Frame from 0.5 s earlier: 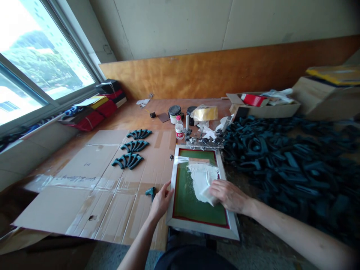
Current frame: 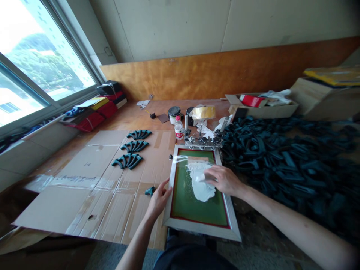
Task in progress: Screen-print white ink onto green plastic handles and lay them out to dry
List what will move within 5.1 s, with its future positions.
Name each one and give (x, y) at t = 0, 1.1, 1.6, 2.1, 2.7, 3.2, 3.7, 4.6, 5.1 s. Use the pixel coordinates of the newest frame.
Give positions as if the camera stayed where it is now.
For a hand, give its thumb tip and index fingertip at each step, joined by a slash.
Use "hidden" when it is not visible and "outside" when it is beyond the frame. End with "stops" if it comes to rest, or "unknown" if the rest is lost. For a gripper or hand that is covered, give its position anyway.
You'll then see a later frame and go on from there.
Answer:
screen printing frame with green mesh: (200, 187) (209, 136) (209, 136) (204, 182) (199, 189) (199, 189) (206, 164) (212, 135) (212, 135)
squeegee: (202, 178) hidden hidden (207, 151) (205, 190) (207, 194) (207, 140) stops
green plastic handle: hidden (238, 165) (213, 181) hidden hidden hidden (206, 189) (130, 214) (136, 210)
green plastic handle: hidden hidden hidden hidden hidden hidden hidden (242, 162) (217, 181)
right hand: (207, 181)/(203, 176) (241, 171)/(236, 168) (224, 184)/(212, 175) (229, 174)/(223, 171) (212, 190)/(208, 193) (209, 194)/(204, 195) (224, 156)/(225, 156) (245, 169)/(239, 167) (220, 179)/(219, 177)

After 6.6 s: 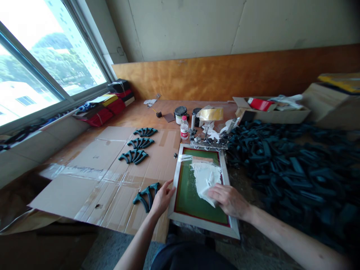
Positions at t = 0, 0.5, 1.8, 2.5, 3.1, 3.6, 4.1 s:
screen printing frame with green mesh: (202, 187) (211, 168) (207, 135) (205, 185) (201, 187) (201, 187) (214, 149)
squeegee: (210, 194) (212, 144) (212, 144) (212, 144) (209, 193) (210, 187) (215, 136)
green plastic handle: hidden hidden (282, 154) hidden hidden hidden (211, 186)
left hand: (175, 187)/(174, 181) (167, 155)/(174, 158) (142, 199)/(139, 217) (170, 175)/(174, 174) (174, 188)/(173, 181) (175, 187)/(174, 181) (164, 139)/(174, 144)
right hand: (214, 195)/(206, 196) (231, 148)/(231, 144) (289, 155)/(277, 151) (234, 169)/(230, 165) (217, 192)/(214, 196) (213, 188)/(209, 187) (228, 164)/(232, 167)

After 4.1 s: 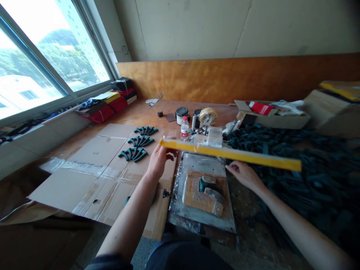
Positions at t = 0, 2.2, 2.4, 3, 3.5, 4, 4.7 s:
screen printing frame with green mesh: (214, 149) (221, 137) (221, 137) (221, 137) (202, 187) (201, 186) hidden
squeegee: (215, 137) (215, 137) (215, 137) (215, 137) (215, 137) (208, 186) (209, 154)
green plastic handle: (209, 186) (111, 171) (114, 168) stops
left hand: (165, 137)/(175, 142) (130, 182)/(127, 175) (130, 177)/(127, 172) (155, 144)/(156, 140) (173, 174)/(173, 171) (174, 182)/(173, 176) unknown

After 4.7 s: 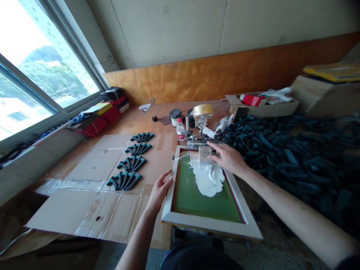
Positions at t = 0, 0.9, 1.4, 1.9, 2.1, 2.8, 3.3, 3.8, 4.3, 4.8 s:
screen printing frame with green mesh: hidden (207, 133) (207, 133) (205, 182) (202, 187) (202, 187) (206, 167) (209, 132) stops
squeegee: (205, 155) (205, 155) (205, 155) (205, 155) (204, 162) (208, 193) (207, 146) stops
green plastic handle: hidden (163, 184) (154, 196) stops
green plastic handle: hidden hidden (221, 185) hidden hidden hidden hidden (198, 186) (140, 197) (143, 197)
green plastic handle: hidden hidden hidden hidden hidden hidden hidden hidden (290, 161) (208, 185)
right hand: (213, 154)/(211, 143) (237, 193)/(232, 195) (229, 190)/(221, 181) (230, 175)/(225, 173) (209, 166)/(206, 157) (213, 191)/(209, 194) (225, 152)/(225, 149) (205, 190)/(207, 191) (295, 163)/(286, 162) (208, 185)/(202, 178)

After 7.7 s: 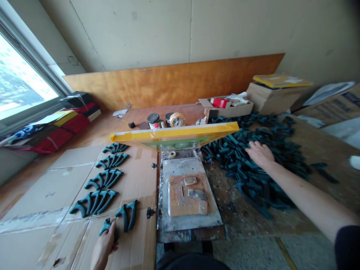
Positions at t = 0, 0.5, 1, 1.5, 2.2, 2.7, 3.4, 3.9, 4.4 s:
screen printing frame with green mesh: (178, 138) (178, 138) (183, 187) (182, 191) (183, 192) (183, 136) (187, 136) (187, 136) (186, 187)
squeegee: hidden hidden (182, 156) (184, 187) (182, 166) hidden hidden hidden (187, 153)
green plastic handle: (251, 149) (199, 181) hidden hidden hidden (189, 187) hidden hidden (100, 237)
right hand: (248, 149)/(246, 152) (212, 176)/(203, 174) unknown

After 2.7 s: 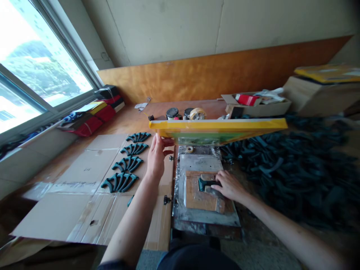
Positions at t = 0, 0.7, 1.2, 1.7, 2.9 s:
screen printing frame with green mesh: (208, 131) (211, 131) (211, 131) (204, 183) (201, 187)
squeegee: hidden hidden hidden (207, 150) (203, 164)
green plastic handle: (209, 183) hidden hidden (129, 210) (129, 210)

